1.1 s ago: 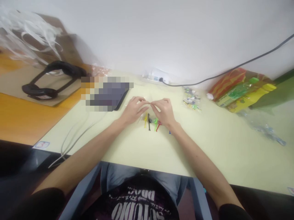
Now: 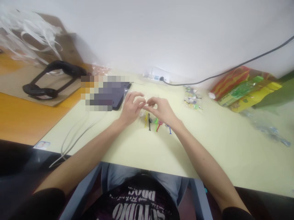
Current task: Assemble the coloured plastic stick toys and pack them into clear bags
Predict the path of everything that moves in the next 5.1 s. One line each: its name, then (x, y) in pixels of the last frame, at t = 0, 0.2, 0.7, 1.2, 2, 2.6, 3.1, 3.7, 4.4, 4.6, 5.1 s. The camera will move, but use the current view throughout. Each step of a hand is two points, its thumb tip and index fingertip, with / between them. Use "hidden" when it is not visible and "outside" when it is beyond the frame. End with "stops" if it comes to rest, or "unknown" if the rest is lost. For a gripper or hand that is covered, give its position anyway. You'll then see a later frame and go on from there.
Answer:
white stick toy: (142, 120) (142, 120) (142, 120) (142, 120) (140, 118) (138, 114) (169, 99) (152, 106) (144, 109) (142, 108) (142, 107)
left hand: (144, 103)/(145, 104) (149, 110)/(146, 91) (147, 108)/(146, 89) (147, 107)/(146, 90) (143, 106)/(142, 90) (141, 104)/(138, 89) (146, 113)/(145, 97) stops
right hand: (144, 106)/(146, 107) (149, 102)/(147, 105) (145, 104)/(146, 105) (143, 102)/(144, 102) (137, 116)/(142, 114) (138, 117)/(138, 115) (166, 101)/(166, 100) (154, 107)/(154, 108) (149, 109)/(147, 107) stops

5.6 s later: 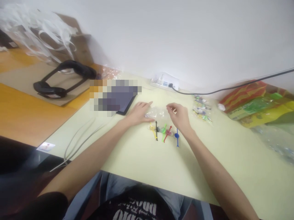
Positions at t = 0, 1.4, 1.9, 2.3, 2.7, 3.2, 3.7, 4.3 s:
yellow stick toy: (153, 129) (175, 111) (156, 114) (151, 116) stops
black stick toy: (157, 130) (157, 130) (157, 130) (157, 130) (157, 130) (156, 130) (171, 112) (170, 113)
right hand: (165, 110)/(163, 111) (179, 114)/(178, 113) (166, 116)/(163, 115) (160, 118)/(156, 116) (169, 112)/(169, 114) (157, 133)/(156, 129) (173, 118)/(173, 114) (174, 117)/(170, 114)

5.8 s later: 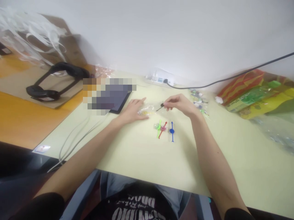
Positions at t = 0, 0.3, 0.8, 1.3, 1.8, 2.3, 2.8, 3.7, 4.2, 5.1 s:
black stick toy: (162, 106) (156, 108) (147, 111) (144, 110) (143, 111) stops
green stick toy: (159, 127) (159, 127) (159, 127) (159, 127) (159, 127) (157, 129) (161, 115) (173, 111) (174, 111) (177, 115)
right hand: (163, 105)/(164, 107) (159, 110)/(157, 109) (153, 113)/(151, 113) (152, 111)/(150, 110) (151, 113)/(146, 113) (159, 126)/(164, 124) (163, 120)/(162, 115) (177, 115)/(173, 111) (179, 114)/(177, 114) (186, 115)/(183, 116)

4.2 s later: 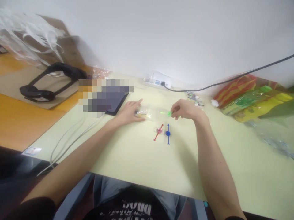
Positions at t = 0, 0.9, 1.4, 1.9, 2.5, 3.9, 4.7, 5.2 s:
green stick toy: (169, 114) (173, 118) (176, 122) (169, 116) (158, 113) (143, 114) stops
red stick toy: (159, 131) (159, 131) (159, 131) (159, 131) (159, 131) (159, 131) (156, 134) (162, 115)
right hand: (175, 117)/(173, 117) (183, 117)/(179, 118) (180, 118)/(181, 118) (174, 119)/(175, 120) (162, 116)/(163, 117) (149, 113)/(147, 114) (157, 131)/(156, 132) (163, 116)/(157, 115)

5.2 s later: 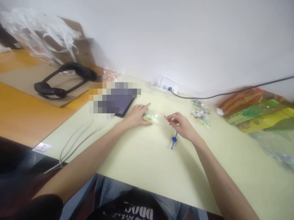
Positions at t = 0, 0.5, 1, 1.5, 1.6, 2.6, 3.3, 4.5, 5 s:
clear plastic bag: (153, 117) (153, 117) (153, 118) (153, 117) (152, 117) (153, 116) (153, 116) (155, 119) (160, 129)
green stick toy: (149, 117) (148, 117) (149, 117) (148, 117) (148, 117) (148, 116) (148, 116) (151, 119) (160, 130)
red stick toy: (170, 120) (164, 120) (164, 120) (152, 114) (150, 114) (149, 113) (149, 113) hidden hidden
blue stick toy: (174, 139) (174, 139) (174, 139) (174, 139) (174, 139) (174, 140) (171, 119) (152, 116) (160, 123)
left hand: (152, 124)/(152, 104) (152, 124)/(151, 104) (152, 124)/(151, 104) (152, 125)/(152, 103) (151, 125)/(152, 103) (152, 124)/(151, 103) (152, 124)/(151, 103) (155, 130)/(154, 108) (162, 121)/(163, 116)
right hand: (171, 122)/(165, 120) (167, 120)/(166, 118) (170, 123)/(170, 125) (161, 115)/(159, 116) (159, 115)/(157, 116) (171, 138)/(176, 142) (179, 124)/(177, 126) (165, 119)/(166, 109) (178, 120)/(176, 114)

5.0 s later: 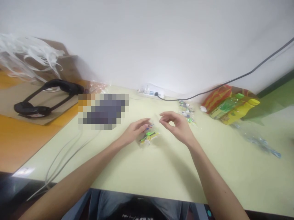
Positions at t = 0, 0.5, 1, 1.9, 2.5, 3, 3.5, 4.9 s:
clear plastic bag: (149, 133) (149, 131) (150, 136) (150, 137) (148, 142) (146, 142) (145, 141) (138, 105)
green stick toy: (149, 134) (150, 134) (152, 135) (153, 136) (151, 140) (150, 140) (149, 140) (139, 104)
red stick toy: hidden (141, 135) (142, 139) (144, 142) (141, 145) (139, 145) (137, 145) hidden
blue stick toy: (149, 127) (144, 133) (145, 137) (147, 139) (144, 141) (143, 141) (142, 141) hidden
left hand: (149, 125)/(151, 120) (147, 123)/(147, 128) (147, 122)/(145, 128) (148, 124)/(146, 128) (150, 127)/(149, 122) (149, 130)/(149, 124) (147, 128)/(148, 125) (139, 120)/(142, 116)
right hand: (162, 121)/(160, 116) (165, 120)/(163, 118) (163, 125)/(163, 128) (162, 127)/(158, 124) (162, 131)/(158, 133) (155, 132)/(155, 135) (159, 133)/(158, 136) (143, 105)/(144, 106)

